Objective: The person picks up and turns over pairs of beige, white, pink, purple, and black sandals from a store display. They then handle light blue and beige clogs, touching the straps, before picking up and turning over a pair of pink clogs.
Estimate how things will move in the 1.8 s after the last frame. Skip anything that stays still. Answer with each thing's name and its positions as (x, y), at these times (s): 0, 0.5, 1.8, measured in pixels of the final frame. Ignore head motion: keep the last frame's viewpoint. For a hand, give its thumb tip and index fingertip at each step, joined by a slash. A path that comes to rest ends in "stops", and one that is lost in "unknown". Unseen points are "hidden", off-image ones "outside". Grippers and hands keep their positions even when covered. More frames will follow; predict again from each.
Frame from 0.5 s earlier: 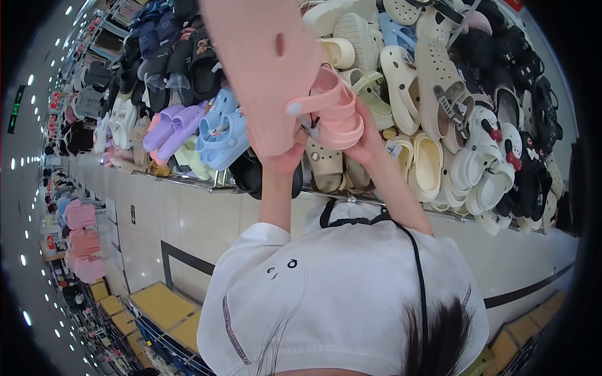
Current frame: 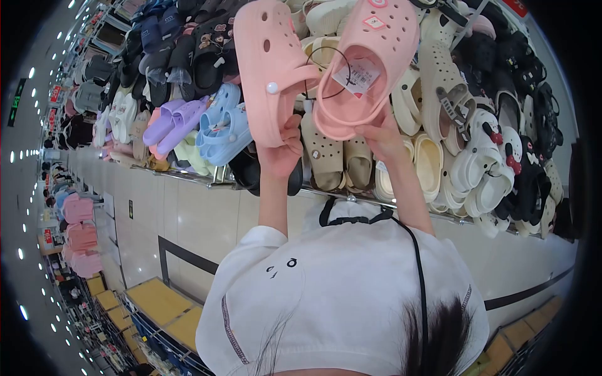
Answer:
pink clog: (271, 71) (301, 91) (268, 86)
pink clog: (367, 62) (366, 71) (352, 83)
left hand: (263, 119)/(284, 106) (284, 116)/(301, 110) (262, 151)/(257, 114)
right hand: (354, 131)/(367, 80) (360, 151)/(372, 86) (361, 149)/(366, 101)

